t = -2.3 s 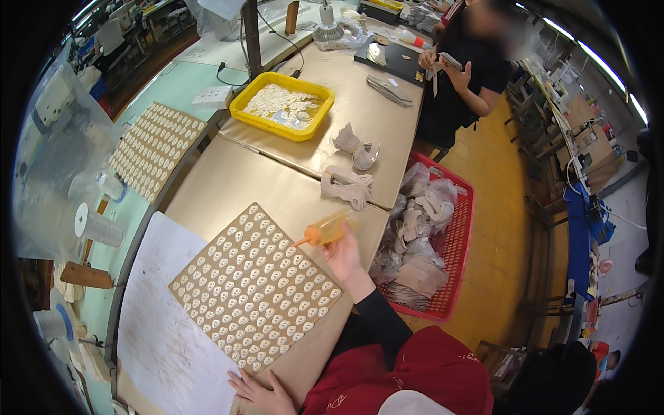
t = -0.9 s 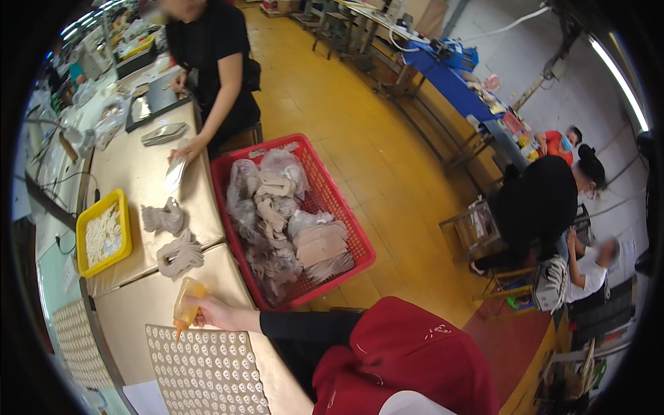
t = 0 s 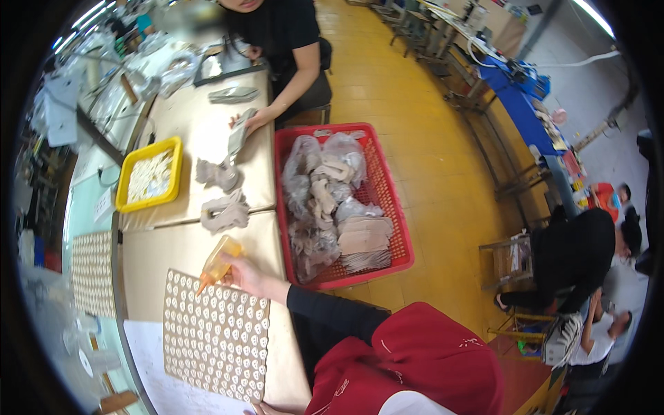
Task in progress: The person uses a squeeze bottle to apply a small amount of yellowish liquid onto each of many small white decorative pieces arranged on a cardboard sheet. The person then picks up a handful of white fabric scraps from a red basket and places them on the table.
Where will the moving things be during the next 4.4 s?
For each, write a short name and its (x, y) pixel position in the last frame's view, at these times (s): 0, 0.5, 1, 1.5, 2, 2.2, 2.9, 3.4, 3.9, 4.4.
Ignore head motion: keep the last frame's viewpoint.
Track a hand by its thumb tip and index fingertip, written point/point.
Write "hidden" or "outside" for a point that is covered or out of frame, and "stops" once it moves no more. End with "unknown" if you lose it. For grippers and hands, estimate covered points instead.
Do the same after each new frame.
orange-capped squeeze bottle: (220, 262) (222, 273) (232, 257) (235, 250) (230, 256) (230, 265) (241, 251) (249, 250) (269, 230) (268, 229)
cardboard sheet of white decorative pieces: (216, 336) (216, 336) (216, 336) (216, 336) (216, 336) (216, 336) (212, 340) (204, 335) (173, 359) (181, 370)
left hand: (257, 391)/(246, 393) (261, 406)/(253, 405) (264, 406)/(258, 405) (266, 405)/(261, 406) (272, 402)/(256, 404) (266, 407)/(258, 401) (223, 411)/(226, 380) (209, 393)/(210, 371) (217, 410)/(205, 387) (218, 414)/(206, 395)
right hand: (221, 254)/(215, 257) (228, 259)/(210, 263) (244, 242)/(222, 249) (245, 235)/(228, 240) (242, 237)/(225, 246) (240, 242)/(226, 252) (250, 228)/(235, 239) (258, 226)/(241, 239) (276, 209)/(257, 224) (275, 209)/(257, 220)

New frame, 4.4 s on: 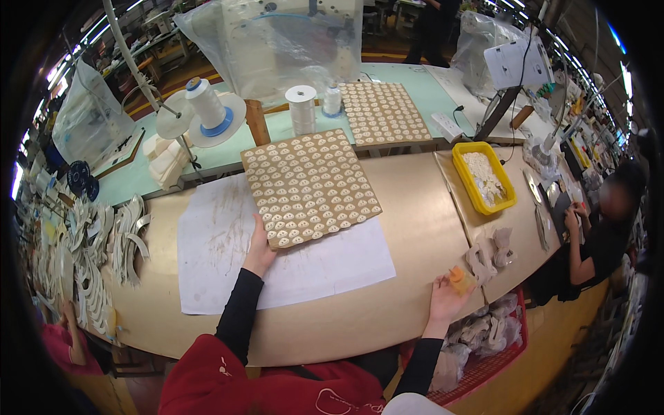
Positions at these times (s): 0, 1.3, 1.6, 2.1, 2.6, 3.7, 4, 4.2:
orange-capped squeeze bottle: (461, 280) (457, 196) stops
bundle of beige slotted straps: (480, 261) (480, 261) (480, 261) (480, 261) (481, 258) (485, 296) stops
left hand: (255, 213)/(275, 208) (302, 303)/(305, 298) (303, 301)/(304, 295) (302, 305)/(302, 299) (306, 304)/(306, 298) (313, 298)/(316, 294) (309, 298)/(312, 294) (308, 298)/(311, 295)
right hand: (475, 284)/(462, 269) (487, 285)/(459, 264) (483, 342)/(479, 344) (506, 316)/(516, 317) (469, 260)/(480, 251) (483, 315)/(487, 317) (456, 340)/(470, 345) (450, 334)/(462, 336)

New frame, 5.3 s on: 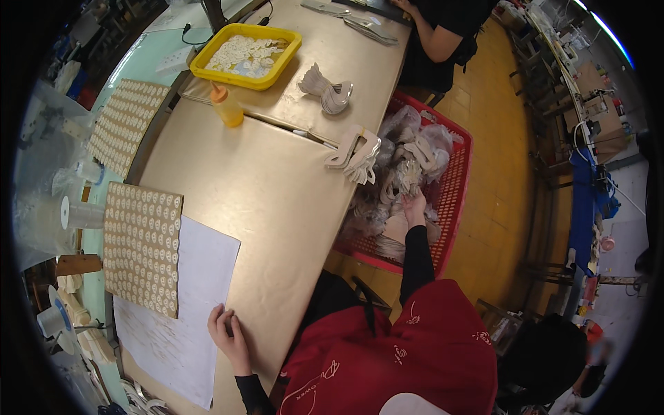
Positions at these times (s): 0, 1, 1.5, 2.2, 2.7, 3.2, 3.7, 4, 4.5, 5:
bundle of beige and metallic cutouts: (407, 177) (399, 187) (215, 308) (224, 315) (246, 312) (213, 316) (241, 336) (230, 328) (216, 332) (213, 308)
yellow rubber band: hidden hidden hidden (248, 305) (240, 309) (232, 313) (253, 250) (268, 212) stops
left hand: (233, 318)/(231, 314) (243, 317)/(235, 309) (249, 296)/(237, 277) (254, 305)/(244, 285) (267, 309)/(257, 286) (223, 316)/(233, 310) (257, 335)/(256, 304) (253, 325)/(247, 298) (202, 323)/(240, 299) (245, 298)/(223, 288)
right hand: (418, 188)/(415, 184) (405, 191)/(389, 177) (247, 294)/(235, 288) (260, 304)/(262, 303) (262, 250)/(262, 260) (251, 308)/(251, 307) (267, 209)/(258, 199) (279, 226)/(274, 207) (260, 311)/(240, 290) (259, 281)/(255, 264)

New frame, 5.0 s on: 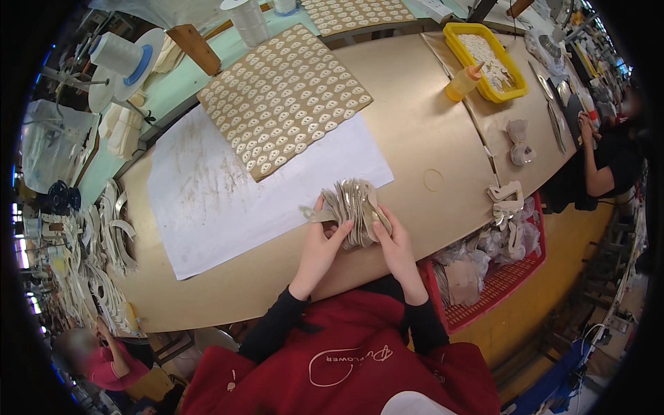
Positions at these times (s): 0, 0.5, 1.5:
small stack of metallic cutouts: hidden (364, 210) (405, 193)
left hand: (349, 223)/(325, 196) (345, 227)/(321, 199) (350, 231)/(343, 214)
right hand: (374, 222)/(377, 205) (370, 228)/(374, 207) (366, 235)/(372, 217)

